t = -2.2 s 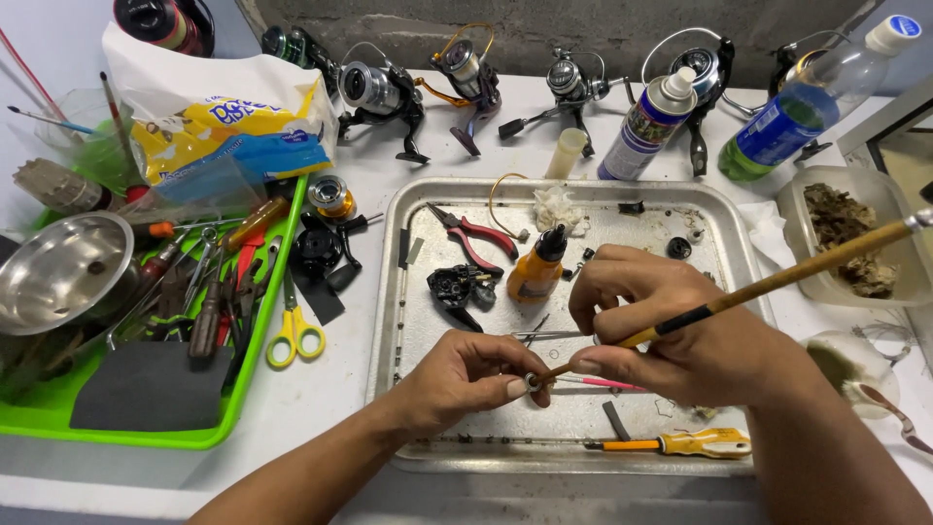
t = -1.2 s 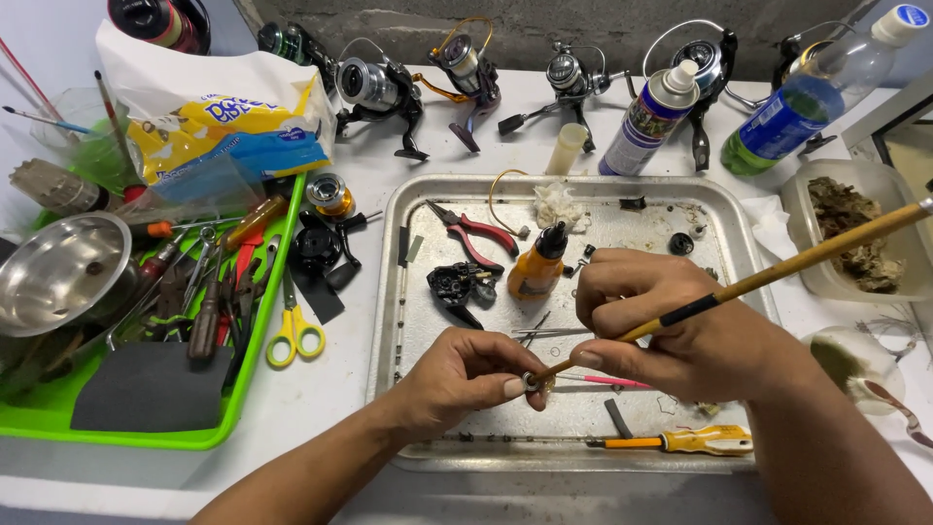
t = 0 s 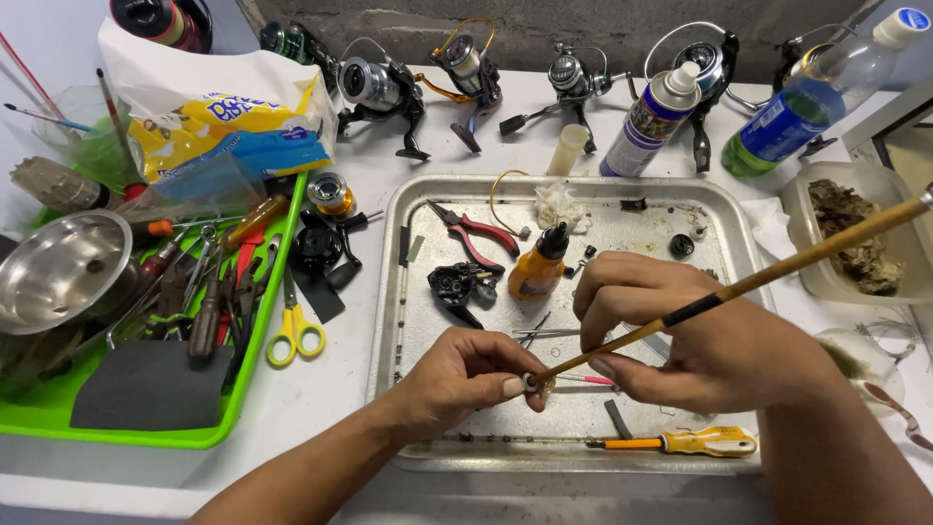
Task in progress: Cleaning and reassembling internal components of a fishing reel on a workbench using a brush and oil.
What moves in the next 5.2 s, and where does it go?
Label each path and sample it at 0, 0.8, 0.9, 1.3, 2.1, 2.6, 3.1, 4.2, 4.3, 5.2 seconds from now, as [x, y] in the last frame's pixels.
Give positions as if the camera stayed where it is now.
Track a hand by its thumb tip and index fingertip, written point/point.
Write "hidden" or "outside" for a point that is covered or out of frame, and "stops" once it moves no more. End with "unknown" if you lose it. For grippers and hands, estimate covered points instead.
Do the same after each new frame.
long wooden paintbrush with black tape: [720, 296] [724, 298] [732, 305] [744, 319] [714, 265] [732, 291] [732, 287] [730, 280] [732, 283] [738, 288]
right hand: [596, 363]/[590, 359] [598, 358]/[598, 359] [598, 359]/[610, 359] [601, 366]/[604, 367] [579, 336]/[595, 340] [596, 351]/[600, 357] [578, 332]/[612, 350] [591, 354]/[592, 355] [571, 341]/[623, 349] [567, 350]/[612, 356]

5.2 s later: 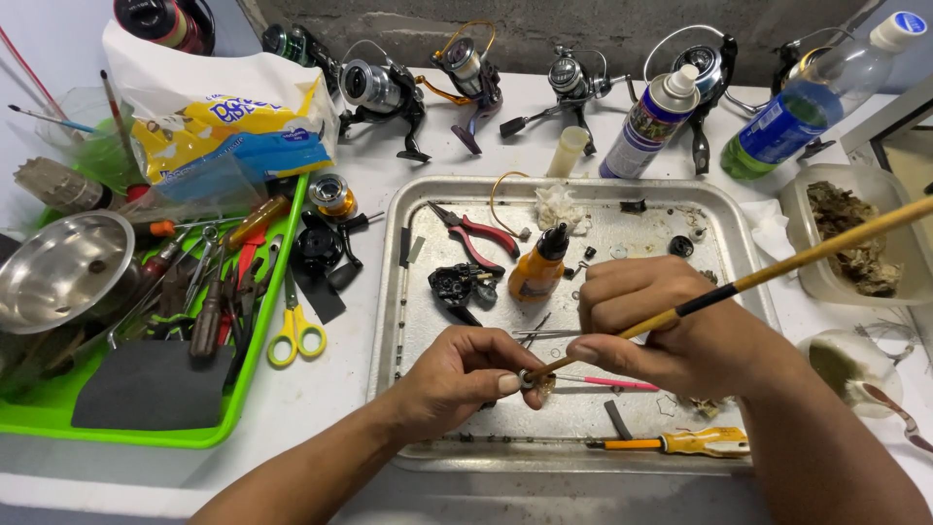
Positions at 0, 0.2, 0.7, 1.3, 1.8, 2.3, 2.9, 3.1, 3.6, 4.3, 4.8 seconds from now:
long wooden paintbrush with black tape: [736, 287] [739, 291] [732, 284] [732, 284] [732, 288] [715, 263] [739, 284] [756, 309] [743, 285] [728, 270] [735, 271]
right hand: [567, 349]/[612, 355] [582, 358]/[601, 358] [563, 357]/[624, 352] [577, 364]/[582, 360] [559, 355]/[625, 355] [562, 350]/[591, 350] [557, 350]/[621, 350] [581, 368]/[589, 367] [557, 340]/[608, 350] [561, 349]/[605, 349] [559, 344]/[599, 355]

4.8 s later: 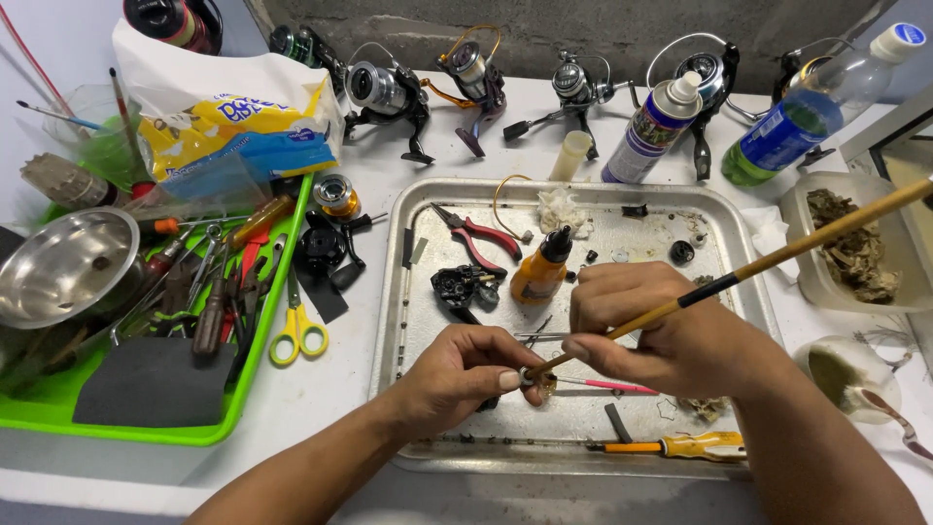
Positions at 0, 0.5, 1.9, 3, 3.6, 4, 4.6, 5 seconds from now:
long wooden paintbrush with black tape: [739, 274] [733, 277] [788, 292] [736, 319] [711, 258] [732, 269] [756, 304] [738, 311]
left hand: [515, 382]/[536, 367] [520, 384]/[540, 367] [532, 388]/[543, 361] [541, 386]/[526, 365] [538, 388]/[535, 364] [535, 391]/[529, 364] [528, 392]/[538, 361] [525, 394]/[542, 365]
right hand: [565, 344]/[603, 356] [569, 361]/[586, 360] [622, 340]/[612, 342] [566, 356]/[620, 357] [572, 341]/[591, 344] [577, 347]/[588, 350] [568, 352]/[626, 359] [560, 366]/[614, 366]

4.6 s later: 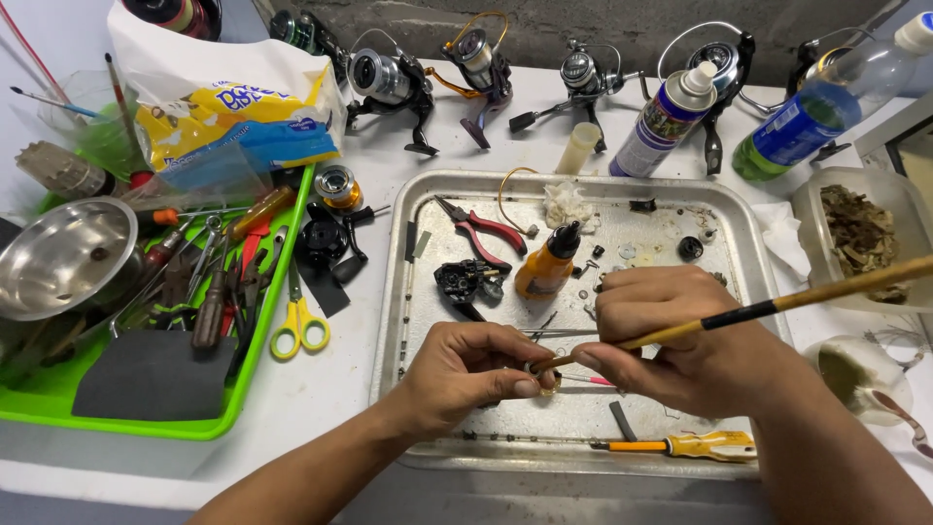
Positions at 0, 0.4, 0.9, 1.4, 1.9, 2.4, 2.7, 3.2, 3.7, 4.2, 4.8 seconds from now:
long wooden paintbrush with black tape: [776, 305] [767, 311] [746, 292] [762, 301] [705, 376] [720, 262] [756, 303] [729, 247] [855, 90] [772, 121] [758, 247]
small metal bearing: [531, 369] [535, 376] [532, 371] [531, 370] [528, 366] [537, 370] [536, 371] [534, 356] [521, 334] [534, 360] [527, 340]
left hand: [534, 390]/[545, 359] [531, 392]/[548, 363] [528, 388]/[548, 358] [527, 386]/[544, 356] [527, 380]/[544, 353] [534, 386]/[550, 356] [532, 387]/[550, 360] [533, 369]/[546, 342] [515, 349]/[524, 317] [538, 376]/[543, 351] [529, 354]/[534, 329]
right hand: [578, 351]/[638, 359] [569, 365]/[625, 366] [568, 358]/[594, 358] [572, 357]/[600, 361] [589, 371]/[587, 366] [589, 349]/[622, 346] [604, 346]/[625, 349] [598, 315]/[598, 319] [741, 162]/[748, 157] [764, 200]/[785, 191] [760, 261]/[776, 269]

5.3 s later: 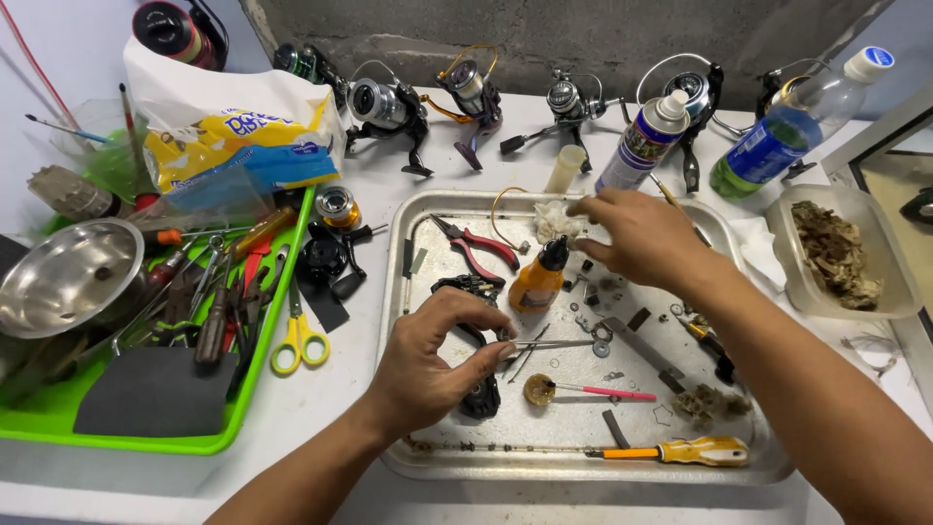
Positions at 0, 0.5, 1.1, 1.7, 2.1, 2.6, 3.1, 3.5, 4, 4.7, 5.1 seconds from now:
small metal bearing: [512, 346] [513, 350] [539, 377] hidden hidden hidden hidden hidden hidden hidden hidden
crumpled white tissue: [558, 222] [631, 227] [540, 396] [538, 365] [540, 364] [527, 371] [540, 366] [548, 374] [541, 381] [539, 362] [537, 379]
left hand: [508, 349]/[504, 329] [521, 365]/[516, 342] [542, 392]/[543, 362] [534, 385]/[528, 309] [522, 364]/[523, 356] [537, 382]/[531, 372] [528, 374]/[529, 358] [530, 380]/[536, 375] [532, 382]/[525, 390] [538, 381]/[538, 336] [533, 377]/[530, 370]
right hand: [571, 245]/[571, 215] [646, 239]/[650, 239] [566, 387]/[539, 374] [549, 360]/[543, 357] [541, 376]/[538, 359] [536, 369]/[537, 376] [545, 372]/[542, 369] [542, 376]/[539, 382] [538, 374]/[539, 384] [554, 370]/[542, 345] [548, 377]/[541, 360]

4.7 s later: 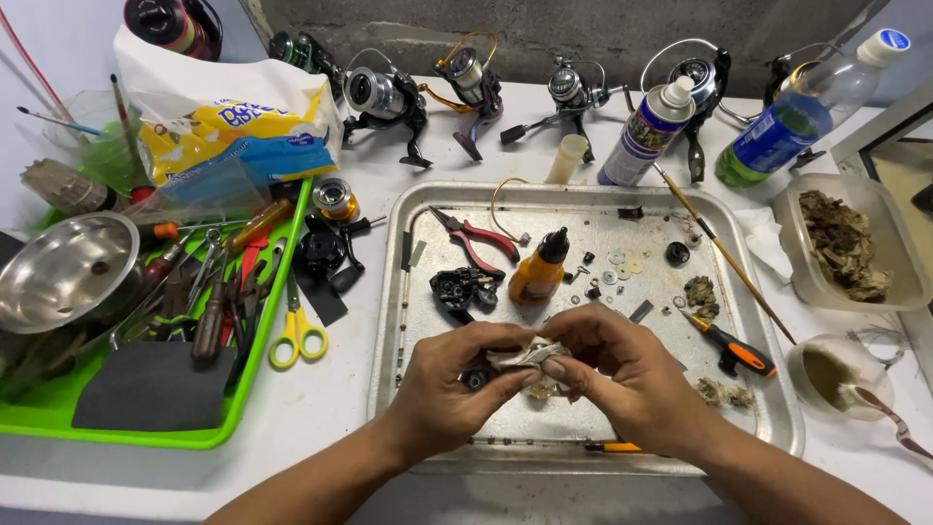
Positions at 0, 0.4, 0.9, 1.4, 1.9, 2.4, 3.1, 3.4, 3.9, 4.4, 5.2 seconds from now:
small metal bearing: hidden hidden hidden [538, 365] [536, 370] [591, 311] [591, 353] stops
crumpled white tissue: [532, 360] [531, 379] [525, 357] [518, 367] [513, 381] [490, 335] [446, 311] [445, 316] [484, 347] [436, 298] [464, 351]
left hand: [534, 377]/[534, 332] [529, 373]/[526, 366] [535, 379]/[534, 342] [521, 379]/[530, 356] [521, 382]/[521, 358] [488, 342]/[493, 320] [455, 313]/[456, 292] [457, 304]/[453, 292] [493, 338]/[490, 330] [439, 287]/[440, 277] [481, 311]/[458, 257]
right hand: [550, 366]/[539, 341] [545, 373]/[537, 356] [552, 378]/[558, 342] [556, 374]/[549, 361] [542, 386]/[538, 368] [592, 334]/[593, 305] [586, 369]/[587, 357] [598, 365]/[593, 350] [495, 366]/[501, 344] [540, 343]/[524, 303] [600, 394]/[612, 376]

